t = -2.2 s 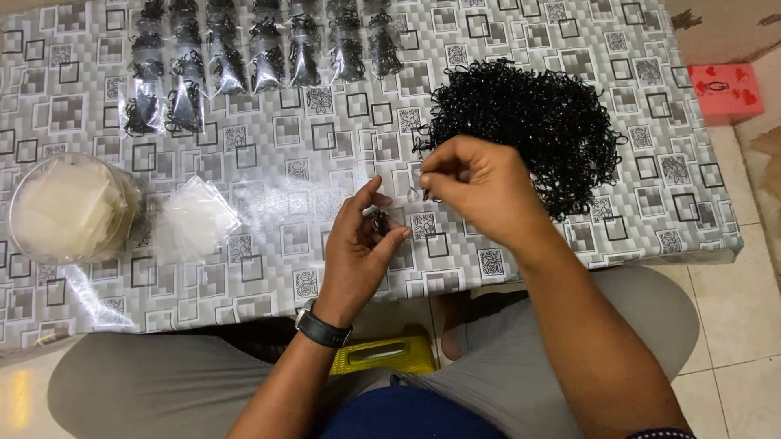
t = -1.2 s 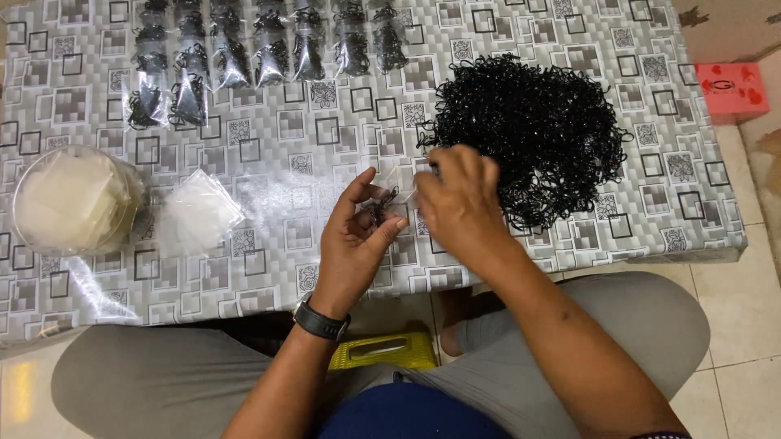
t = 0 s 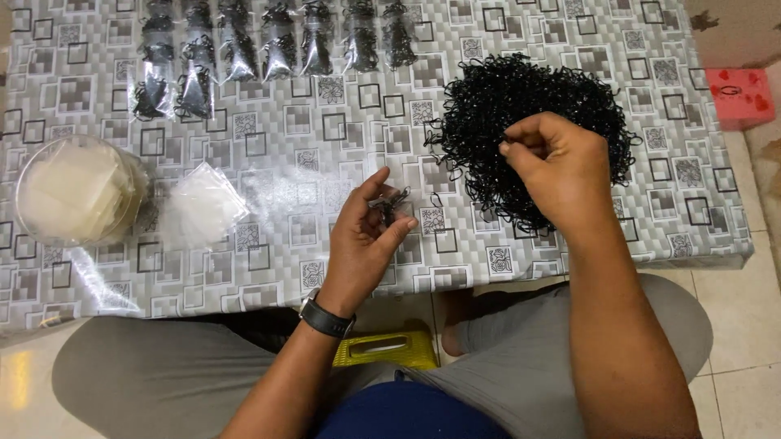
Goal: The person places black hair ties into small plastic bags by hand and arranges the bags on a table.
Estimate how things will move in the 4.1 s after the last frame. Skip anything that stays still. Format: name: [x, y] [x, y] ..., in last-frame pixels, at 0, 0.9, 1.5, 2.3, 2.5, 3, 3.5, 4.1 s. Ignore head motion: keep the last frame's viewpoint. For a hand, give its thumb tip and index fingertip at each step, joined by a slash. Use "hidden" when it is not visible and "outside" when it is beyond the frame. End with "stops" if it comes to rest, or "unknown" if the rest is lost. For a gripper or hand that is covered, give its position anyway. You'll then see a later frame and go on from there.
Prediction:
small clear plastic bag of black hair ties: [389, 209] [390, 211] [392, 211] [405, 210] [406, 210] [409, 212] [407, 208] [407, 205]
black hair tie: hidden hidden hidden hidden hidden [427, 169] [425, 189] hidden
left hand: [411, 222]/[382, 169] [412, 220]/[382, 170] [415, 222]/[383, 168] [406, 218]/[399, 188] [409, 218]/[402, 188] [411, 218]/[404, 189] [408, 217]/[402, 187] [405, 215]/[398, 184]
right hand: [508, 151]/[505, 135] [436, 176]/[420, 165] [427, 190]/[415, 158] [498, 160]/[494, 148] [496, 151]/[492, 141] [441, 174]/[436, 167] [436, 177]/[424, 179] [449, 194]/[427, 179]

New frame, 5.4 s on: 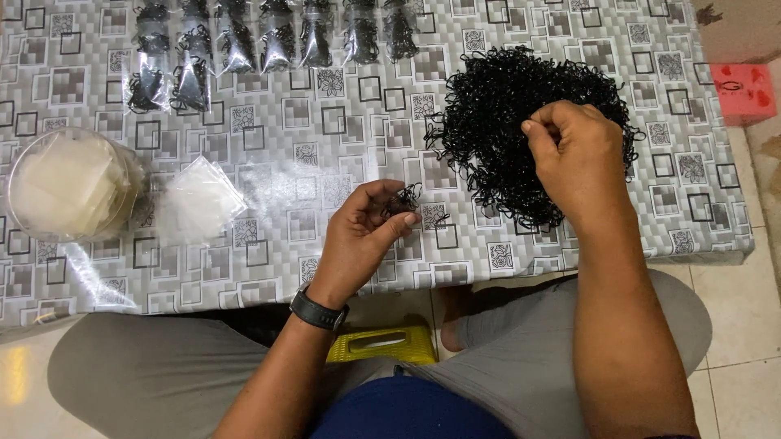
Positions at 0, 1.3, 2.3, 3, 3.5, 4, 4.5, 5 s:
right hand: [531, 127]/[531, 128] [525, 129]/[518, 113] [601, 126]/[584, 94] [585, 129]/[586, 123] [556, 168]/[550, 155] [524, 159]/[519, 147] [494, 148]/[499, 130] [546, 128]/[533, 117]

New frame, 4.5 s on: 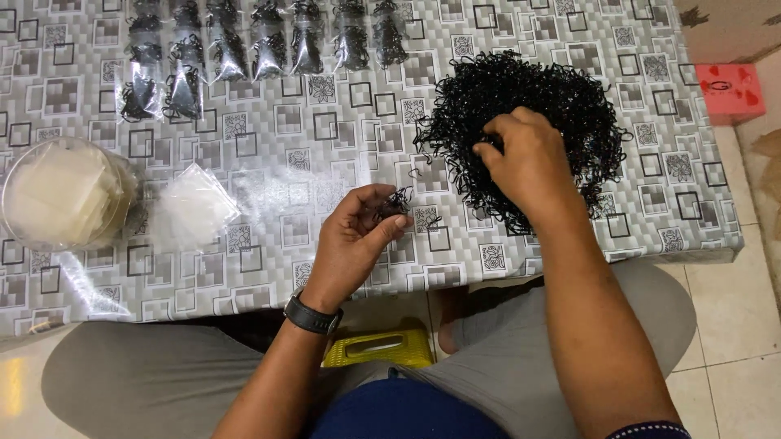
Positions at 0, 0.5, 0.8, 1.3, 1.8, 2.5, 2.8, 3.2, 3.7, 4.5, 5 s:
right hand: [485, 149]/[490, 132] [535, 129]/[521, 118] [525, 149]/[513, 128] [557, 130]/[552, 119] [518, 155]/[524, 133] [558, 115]/[550, 88] [559, 120]/[568, 83] [526, 179]/[525, 161] [496, 151]/[495, 140] [436, 178]/[414, 174] [426, 206]/[420, 185]

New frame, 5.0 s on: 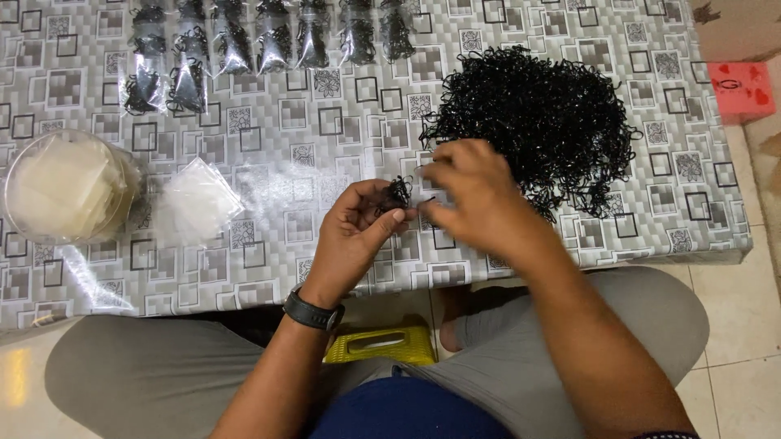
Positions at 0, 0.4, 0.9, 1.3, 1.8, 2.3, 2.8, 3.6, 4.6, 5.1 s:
small clear plastic bag of black hair ties: [390, 199] [393, 204] [406, 206] [412, 209] [411, 208] [412, 206] [408, 204] [342, 180] [371, 196] [399, 209]
left hand: [402, 213]/[394, 184] [404, 220]/[395, 190] [411, 223]/[405, 185] [414, 223]/[410, 185] [417, 223]/[413, 185] [416, 223]/[410, 185] [414, 221]/[406, 182] [344, 187]/[338, 173] [385, 208]/[368, 179] [411, 226]/[401, 185]
right hand: [430, 205]/[425, 184] [460, 166]/[459, 163] [468, 153]/[466, 142] [430, 174]/[425, 166] [438, 175]/[421, 172] [445, 174]/[419, 164] [441, 178]/[416, 164] [383, 239]/[380, 217] [478, 175]/[474, 155] [488, 149]/[484, 140]

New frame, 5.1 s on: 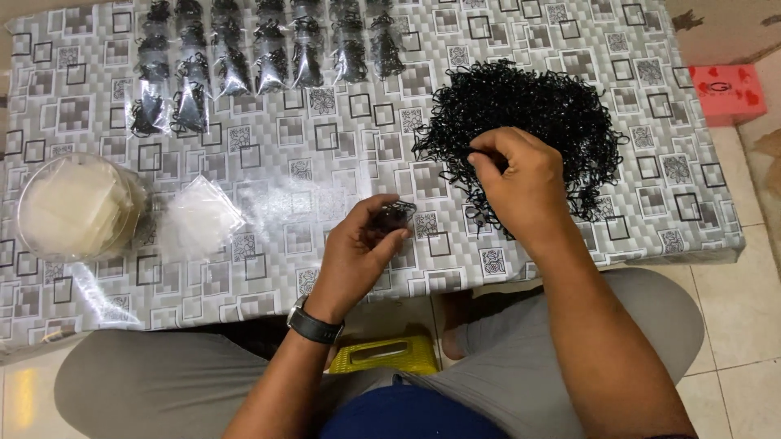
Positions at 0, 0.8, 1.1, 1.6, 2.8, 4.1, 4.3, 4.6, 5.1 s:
small clear plastic bag of black hair ties: [390, 217] [394, 215] [396, 214] [395, 215] [388, 211] [379, 205] [384, 205] [383, 207] [388, 213]
left hand: [402, 233]/[392, 194] [404, 232]/[394, 190] [404, 233]/[396, 191] [405, 231]/[397, 190] [398, 226]/[391, 191] [375, 208]/[373, 185] [385, 215]/[374, 185] [387, 215]/[377, 187] [392, 220]/[380, 190]
right hand: [473, 157]/[469, 148] [419, 187]/[414, 178] [422, 192]/[414, 186] [422, 194]/[412, 188] [421, 207]/[397, 189] [390, 206]/[388, 191] [394, 194]/[391, 180] [396, 202]/[395, 184] [406, 189]/[389, 176]

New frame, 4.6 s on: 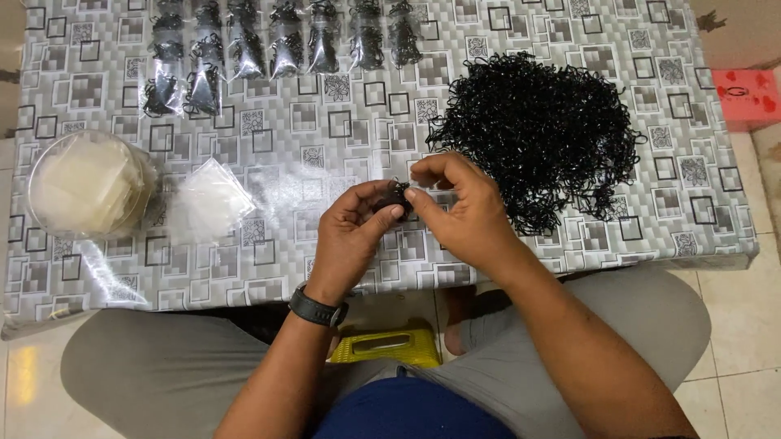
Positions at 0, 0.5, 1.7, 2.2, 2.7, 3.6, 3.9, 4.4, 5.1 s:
small clear plastic bag of black hair ties: [395, 200] [400, 206] [383, 194] [339, 174] [292, 142] [245, 97] stops
left hand: [400, 208]/[391, 179] [405, 213]/[394, 182] [384, 194]/[375, 178] [330, 177]/[321, 161] [284, 134]/[279, 122] [291, 158]/[273, 126] [285, 186]/[270, 154] [242, 239]/[234, 217] [246, 240]/[243, 221]
right hand: [411, 195]/[411, 177] [421, 182]/[405, 168] [417, 198]/[410, 192] [341, 270]/[337, 246] [415, 183]/[424, 154] [355, 234]/[363, 193] [427, 192]/[449, 156] [500, 150]/[495, 142] [458, 148]/[474, 116]

